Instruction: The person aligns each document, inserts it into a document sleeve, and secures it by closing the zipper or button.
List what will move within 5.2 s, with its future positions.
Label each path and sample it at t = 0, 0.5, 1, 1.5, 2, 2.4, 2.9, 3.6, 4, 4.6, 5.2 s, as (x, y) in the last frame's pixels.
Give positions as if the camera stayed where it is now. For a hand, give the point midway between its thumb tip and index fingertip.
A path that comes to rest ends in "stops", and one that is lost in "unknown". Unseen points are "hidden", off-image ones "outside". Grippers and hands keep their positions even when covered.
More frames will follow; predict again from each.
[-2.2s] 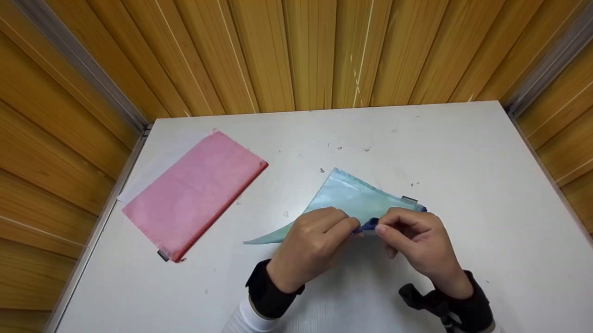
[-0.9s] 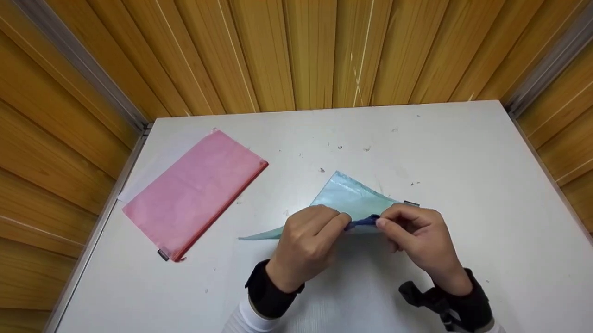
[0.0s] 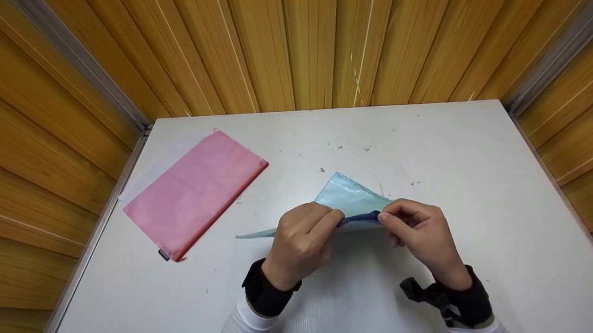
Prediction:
left hand: (349, 220) (345, 217) (344, 216) (342, 216) (338, 215) (333, 214) (332, 215) (330, 213) stops
right hand: (385, 222) (387, 219) (389, 219) (390, 217) (392, 215) (395, 213) (396, 212) (397, 210) (398, 209) stops

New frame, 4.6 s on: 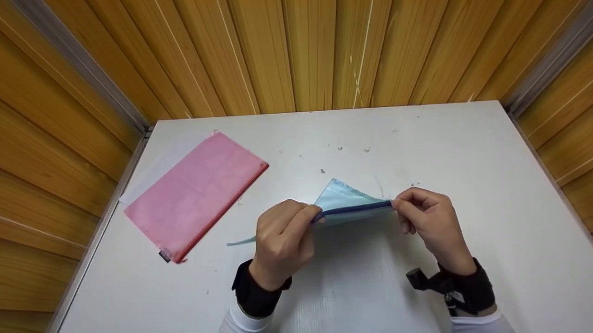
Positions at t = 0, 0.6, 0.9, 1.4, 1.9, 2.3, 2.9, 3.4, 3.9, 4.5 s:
left hand: (329, 214) (327, 214) (325, 215) (322, 215) (320, 214) (316, 215) (311, 214) stops
right hand: (398, 209) (401, 208) (406, 205) (409, 203) (410, 201) (414, 199) (417, 198) (420, 197) (422, 195) (424, 194)

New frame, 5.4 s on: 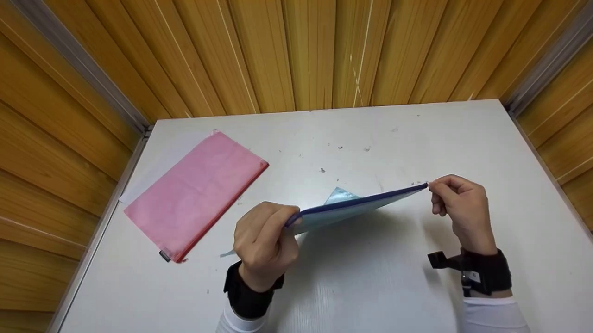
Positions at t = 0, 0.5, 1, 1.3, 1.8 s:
blue-green zipper document sleeve: (332, 214) (332, 214) (338, 214) (349, 216) (363, 219)
left hand: (304, 212) (306, 210) (347, 233) (383, 254) (414, 275)
right hand: (433, 191) (423, 191) (395, 200) (399, 195) (407, 192)

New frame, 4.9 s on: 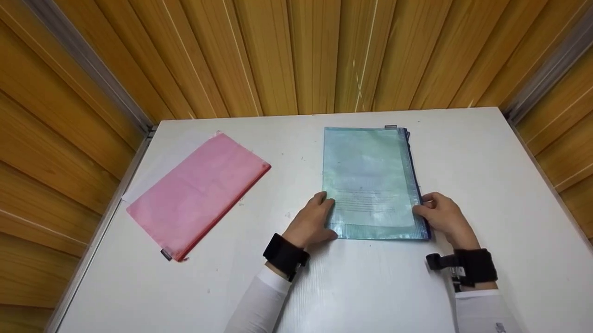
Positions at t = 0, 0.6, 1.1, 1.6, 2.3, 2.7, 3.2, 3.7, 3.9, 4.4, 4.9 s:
pink zipper document sleeve: (199, 196) (199, 196) (199, 196) (199, 196) (199, 194) (200, 193) (217, 195) (241, 198) (243, 198) (253, 191) (278, 188)
left hand: (338, 222) (319, 224) (270, 221) (221, 226) (205, 240) (204, 236) (229, 233) (261, 232) (270, 232) (265, 230) (257, 228)
right hand: (424, 207) (425, 205) (392, 189) (355, 188) (314, 194) (296, 205) (274, 214) (269, 215) (275, 213) (285, 201) (308, 194)

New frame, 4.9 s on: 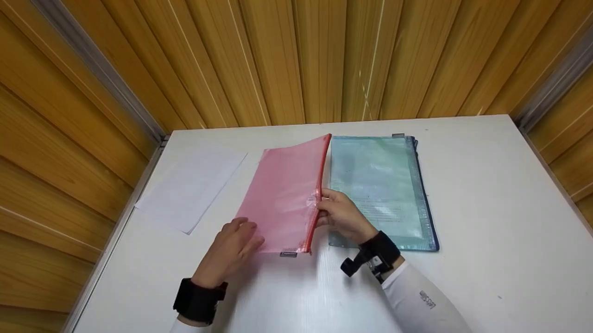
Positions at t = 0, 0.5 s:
pink zipper document sleeve: (284, 197) (319, 201)
left hand: (264, 236) (278, 232)
right hand: (314, 203) (349, 197)

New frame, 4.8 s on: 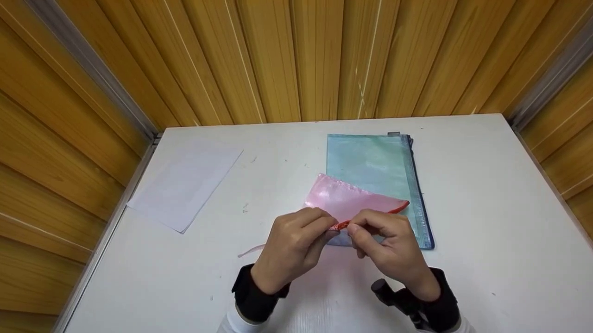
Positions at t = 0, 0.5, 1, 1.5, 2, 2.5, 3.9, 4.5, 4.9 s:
pink zipper document sleeve: (330, 214) (329, 214) (328, 216) (326, 216) (323, 217) (321, 217) (317, 218) stops
left hand: (344, 232) (345, 231) (343, 232) (338, 231) (336, 229) (332, 225) (323, 222) (317, 220) (313, 220)
right hand: (355, 235) (357, 234) (359, 233) (360, 228) (360, 227) (360, 225) (361, 224) (363, 222) (364, 220)

